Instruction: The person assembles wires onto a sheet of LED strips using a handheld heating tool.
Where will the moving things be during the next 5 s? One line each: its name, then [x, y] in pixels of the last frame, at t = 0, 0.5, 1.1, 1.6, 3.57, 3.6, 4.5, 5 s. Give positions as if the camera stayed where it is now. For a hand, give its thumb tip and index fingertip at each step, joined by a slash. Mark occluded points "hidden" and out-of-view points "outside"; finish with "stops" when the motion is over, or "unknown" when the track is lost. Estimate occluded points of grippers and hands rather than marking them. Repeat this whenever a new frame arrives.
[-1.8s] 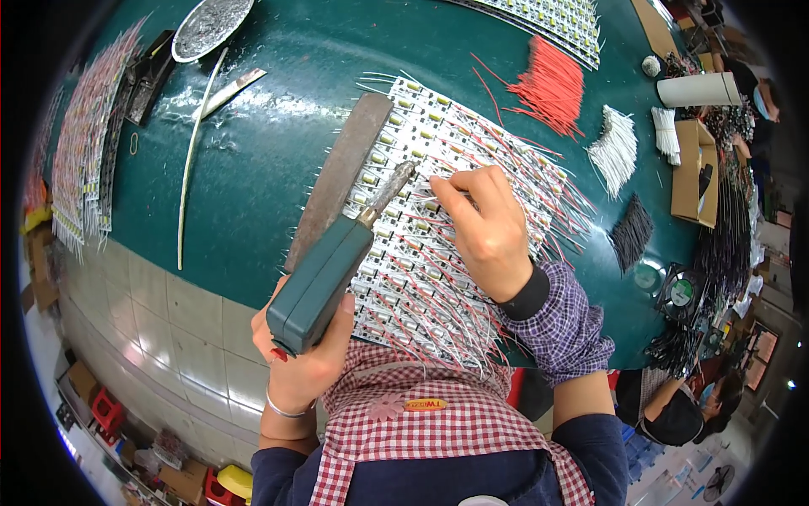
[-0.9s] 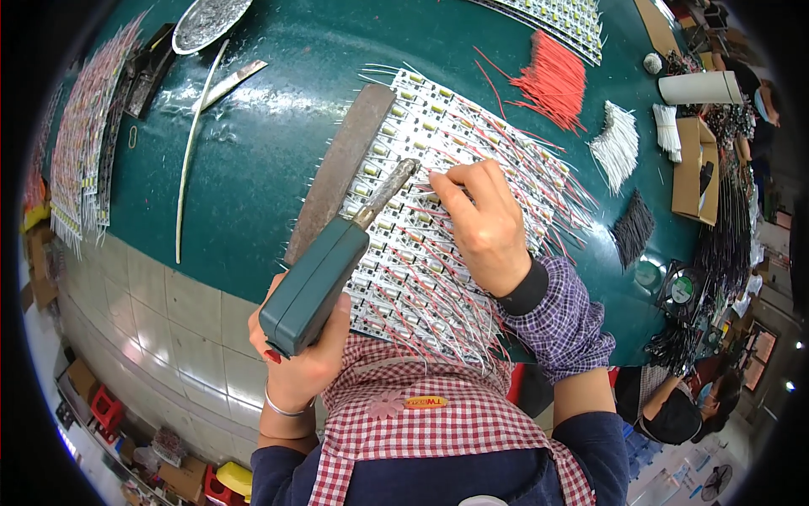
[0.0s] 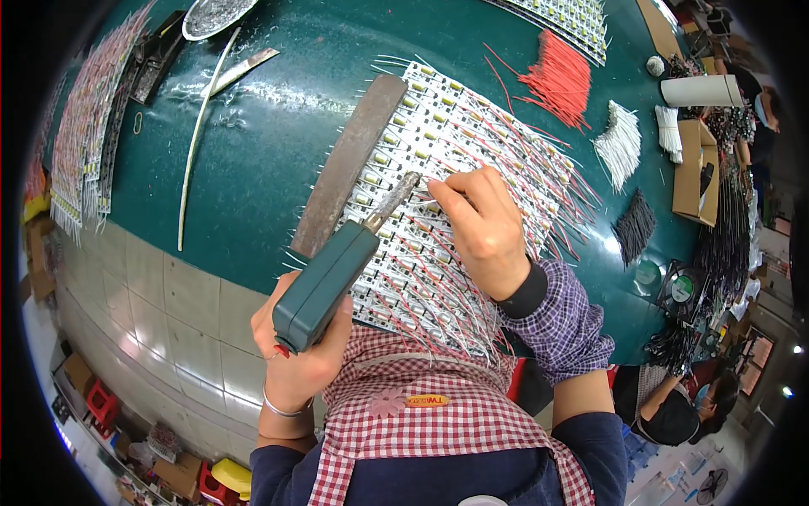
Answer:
green soldering gun: [336, 271] [338, 270] [322, 280] [328, 290] [324, 305] stops
small bunch of white wires: [427, 197] [427, 196] [427, 210] [420, 218] [413, 236] stops
left hand: [342, 301]/[333, 288] [342, 299]/[333, 285] [335, 308]/[324, 290] [334, 319]/[327, 304] [331, 333]/[323, 321] stops
right hand: [453, 207]/[436, 184] [451, 201]/[436, 183] [452, 213]/[436, 193] [442, 226]/[433, 203] [443, 247]/[419, 221] [443, 247]/[419, 221] [441, 241]/[419, 220] [438, 241]/[416, 217]

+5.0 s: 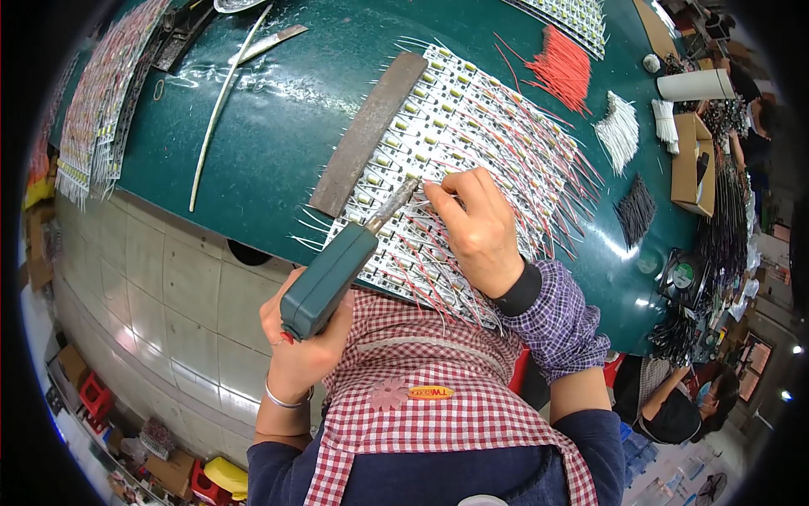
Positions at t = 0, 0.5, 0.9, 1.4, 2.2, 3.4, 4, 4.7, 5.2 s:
green soldering gun: [339, 267] [317, 276] [327, 286] [332, 283] [319, 285] [278, 285] [325, 303] [319, 307] [314, 316]
small bunch of white wires: [425, 201] [427, 204] [417, 220] [416, 221] [420, 220] [416, 226] [413, 238] [413, 237] [406, 253]
left hand: [344, 297]/[339, 280] [339, 305]/[325, 290] [339, 312]/[329, 297] [338, 313]/[330, 302] [343, 317]/[330, 300] [296, 336]/[283, 272] [342, 331]/[331, 312] [337, 336]/[328, 324] [334, 344]/[323, 332]
right hand: [451, 212]/[432, 185] [451, 210]/[433, 186] [440, 223]/[425, 205] [440, 222]/[424, 204] [440, 220]/[425, 201] [440, 227]/[426, 213] [431, 240]/[420, 225] [432, 237]/[418, 222] [429, 252]/[412, 239]

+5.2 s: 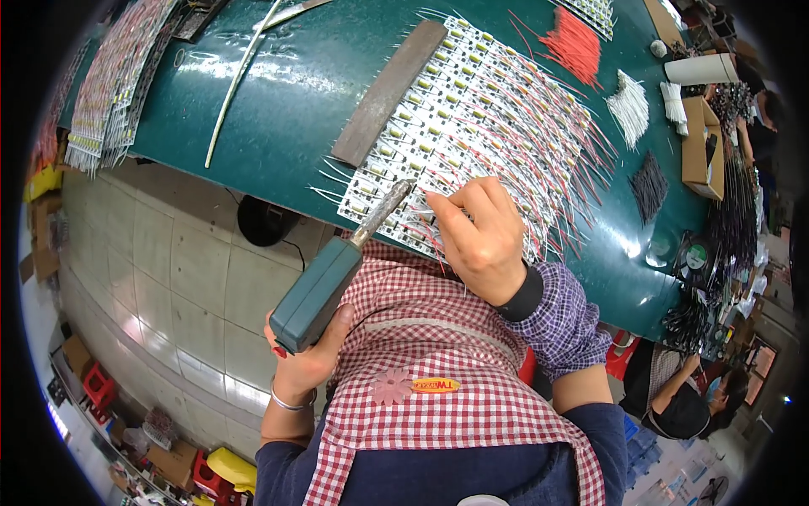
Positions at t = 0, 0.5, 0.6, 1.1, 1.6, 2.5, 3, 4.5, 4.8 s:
right hand: [449, 213]/[433, 195] [445, 211]/[433, 195] [445, 211]/[433, 195] [444, 210]/[433, 195] [437, 217]/[433, 203] [449, 226]/[442, 216] [445, 229]/[440, 218] [447, 231]/[442, 223] [450, 233]/[442, 221]

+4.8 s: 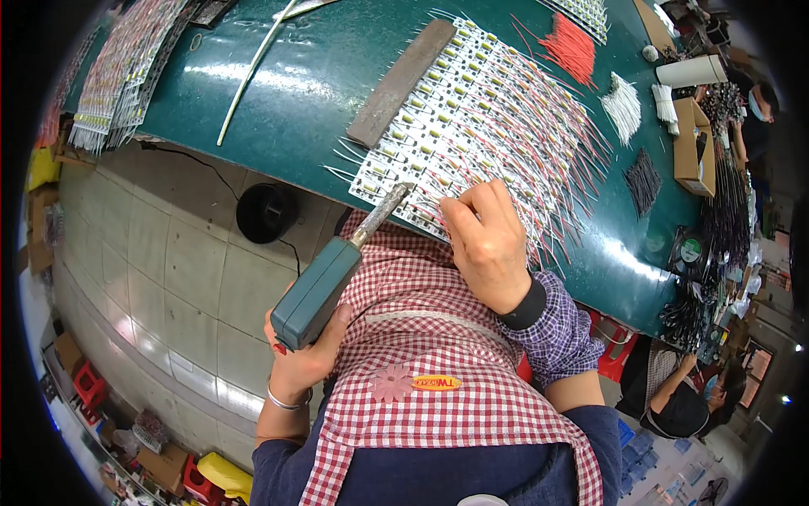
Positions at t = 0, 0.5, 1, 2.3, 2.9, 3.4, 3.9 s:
green soldering gun: [326, 278] [317, 276] [326, 283] [318, 281] [333, 282] [264, 283] hidden
small bunch of white wires: [437, 209] [462, 210] [422, 210] [417, 205] [423, 211] hidden hidden
left hand: [346, 310]/[334, 293] [338, 309]/[327, 295] [341, 315]/[331, 300] [333, 314]/[325, 295] [344, 313]/[337, 299] [279, 306]/[256, 283] unknown
right hand: [456, 219]/[449, 206] [471, 213]/[472, 205] [433, 213]/[438, 215] [436, 217]/[431, 213] [426, 207]/[431, 208] [425, 204]/[430, 204] [411, 218]/[418, 219]

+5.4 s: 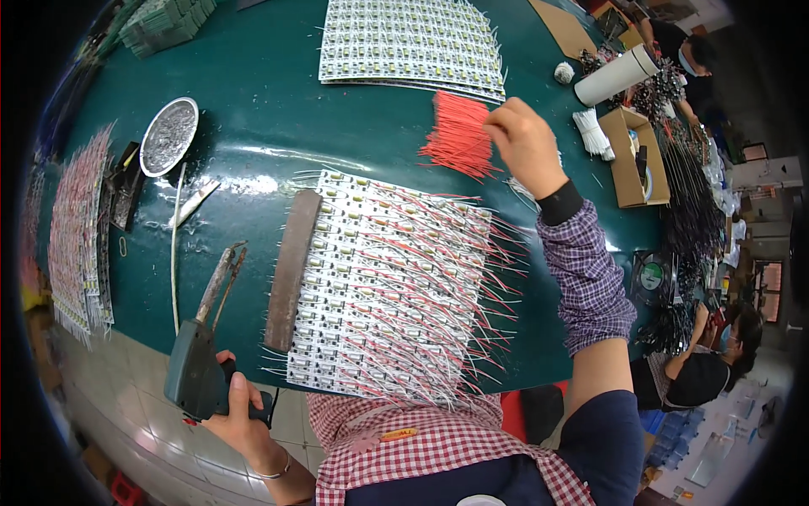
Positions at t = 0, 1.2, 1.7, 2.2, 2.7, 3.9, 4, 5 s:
green soldering gun: [200, 361] [205, 358] [215, 354] [228, 349] [236, 326] [321, 272] [320, 273] [314, 282]
small bunch of black wires: hidden [577, 221] [581, 219] [556, 211] [479, 176] [377, 199] stops
left hand: [232, 371]/[218, 353] [244, 375]/[220, 353] [255, 371]/[230, 348] [265, 367]/[241, 341] [273, 352]/[239, 315] [335, 302]/[324, 288] [334, 303]/[324, 288] [335, 313]/[322, 301]
right hand: [487, 130]/[491, 129] [577, 223]/[580, 217] [584, 227]/[586, 221] [565, 219]/[564, 214] [493, 198]/[484, 187] [397, 213]/[385, 193] stops

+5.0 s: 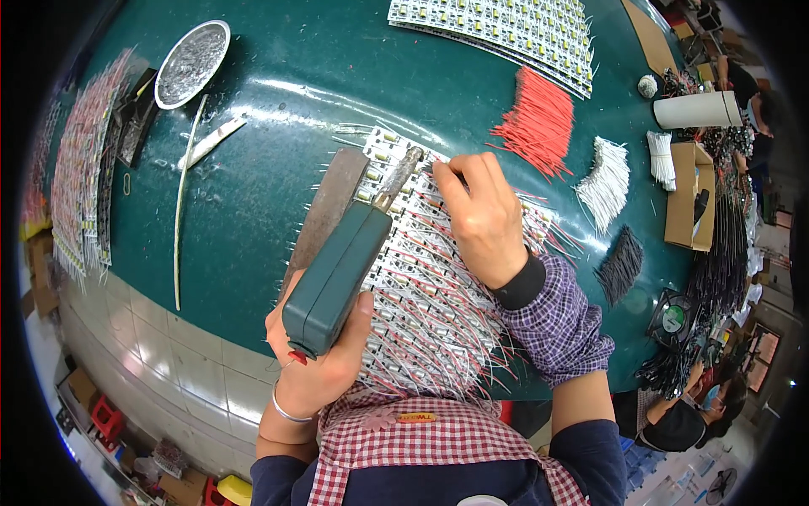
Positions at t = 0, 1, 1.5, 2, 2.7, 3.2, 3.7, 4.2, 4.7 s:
green soldering gun: [346, 261] [355, 272] [335, 281] [333, 293] [347, 292] [333, 302] [335, 310] [338, 309] [319, 322]
small bunch of black wires: [434, 172] [427, 191] [427, 192] [422, 209] [419, 209] [420, 209] [412, 229] stops
left hand: [364, 300]/[352, 285] [363, 307]/[354, 292] [355, 315]/[342, 306] [355, 327]/[340, 314] [357, 325]/[346, 311] [354, 336]/[340, 318] [349, 343]/[336, 328] [351, 341]/[339, 330] [341, 354]/[328, 340]
right hand: [449, 191]/[444, 168] [448, 211]/[434, 185] [443, 210]/[438, 189] [446, 228]/[430, 204] [439, 230]/[431, 203] [439, 227]/[431, 203] [435, 247]/[419, 225] stops

